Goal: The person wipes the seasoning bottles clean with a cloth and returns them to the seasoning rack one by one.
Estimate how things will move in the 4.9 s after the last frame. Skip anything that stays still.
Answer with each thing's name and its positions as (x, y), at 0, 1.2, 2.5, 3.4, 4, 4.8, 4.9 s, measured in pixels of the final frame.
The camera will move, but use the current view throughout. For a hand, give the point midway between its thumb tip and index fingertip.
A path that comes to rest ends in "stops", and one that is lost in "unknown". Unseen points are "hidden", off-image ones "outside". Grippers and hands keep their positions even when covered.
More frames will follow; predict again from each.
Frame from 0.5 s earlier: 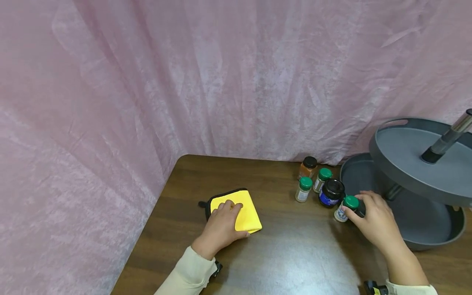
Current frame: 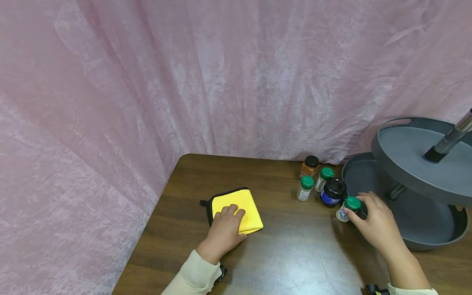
yellow cloth with black trim: (237, 207) (247, 199) (267, 204) (266, 205) (270, 203) (271, 198) (270, 197)
green-capped seasoning bottle with white label: (348, 210) (334, 208) (284, 219) (284, 214) (290, 207) (285, 214) (283, 215)
left hand: (242, 224) (239, 196) (262, 195) (266, 197) (271, 197) stops
right hand: (347, 202) (331, 199) (272, 211) (274, 211) (280, 203) (274, 211) (272, 212)

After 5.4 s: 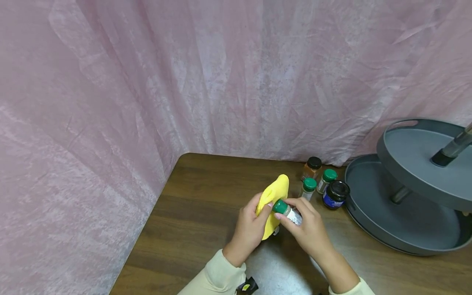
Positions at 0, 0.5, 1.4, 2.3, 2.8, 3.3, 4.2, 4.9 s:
green-capped seasoning bottle with white label: (288, 212) (295, 209) (292, 215) (293, 211) (289, 210) (285, 212) (295, 203) (283, 209)
left hand: (271, 198) (274, 201) (275, 199) (273, 200) (268, 198) (272, 199) (284, 210) (275, 201)
right hand: (277, 209) (284, 203) (280, 210) (281, 205) (281, 205) (280, 202) (295, 193) (283, 199)

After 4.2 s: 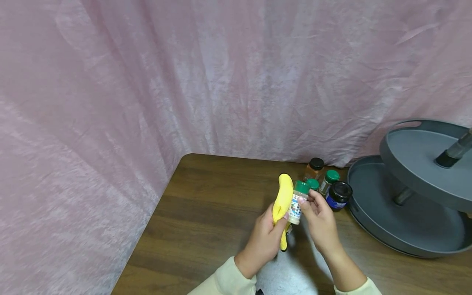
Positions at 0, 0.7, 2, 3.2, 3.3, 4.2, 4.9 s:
yellow cloth with black trim: (282, 206) (273, 200) (275, 201) (273, 200) (273, 200) (274, 202) (277, 205)
green-capped seasoning bottle with white label: (297, 203) (285, 210) (287, 211) (285, 209) (286, 208) (286, 207) (291, 203)
left hand: (286, 211) (277, 201) (278, 202) (276, 200) (277, 202) (277, 202) (282, 206)
right hand: (297, 194) (285, 199) (281, 203) (283, 203) (285, 201) (286, 199) (289, 198)

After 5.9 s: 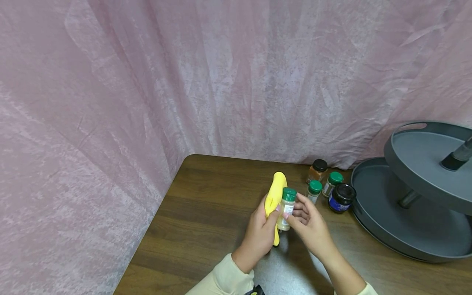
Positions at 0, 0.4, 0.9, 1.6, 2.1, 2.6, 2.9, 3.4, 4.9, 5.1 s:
yellow cloth with black trim: (274, 202) (280, 207) (276, 203) (278, 204) (279, 207) (274, 201) (277, 204) (279, 206) (278, 213) (278, 216)
green-capped seasoning bottle with white label: (287, 209) (295, 203) (290, 206) (292, 203) (294, 200) (287, 208) (291, 204) (293, 201) stops
right hand: (287, 203) (295, 197) (288, 200) (291, 199) (294, 197) (282, 206) (290, 199) (294, 197) (295, 199) (293, 201)

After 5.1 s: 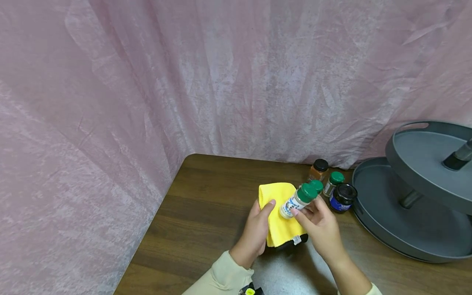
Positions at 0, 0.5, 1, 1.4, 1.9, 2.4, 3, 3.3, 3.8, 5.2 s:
yellow cloth with black trim: (279, 216) (278, 214) (282, 219) (278, 217) (285, 219) (281, 219) (281, 217) (282, 216) (279, 213) (271, 205)
left hand: (272, 196) (271, 196) (275, 200) (271, 197) (276, 201) (275, 200) (272, 198) (272, 197) (269, 195) (263, 190)

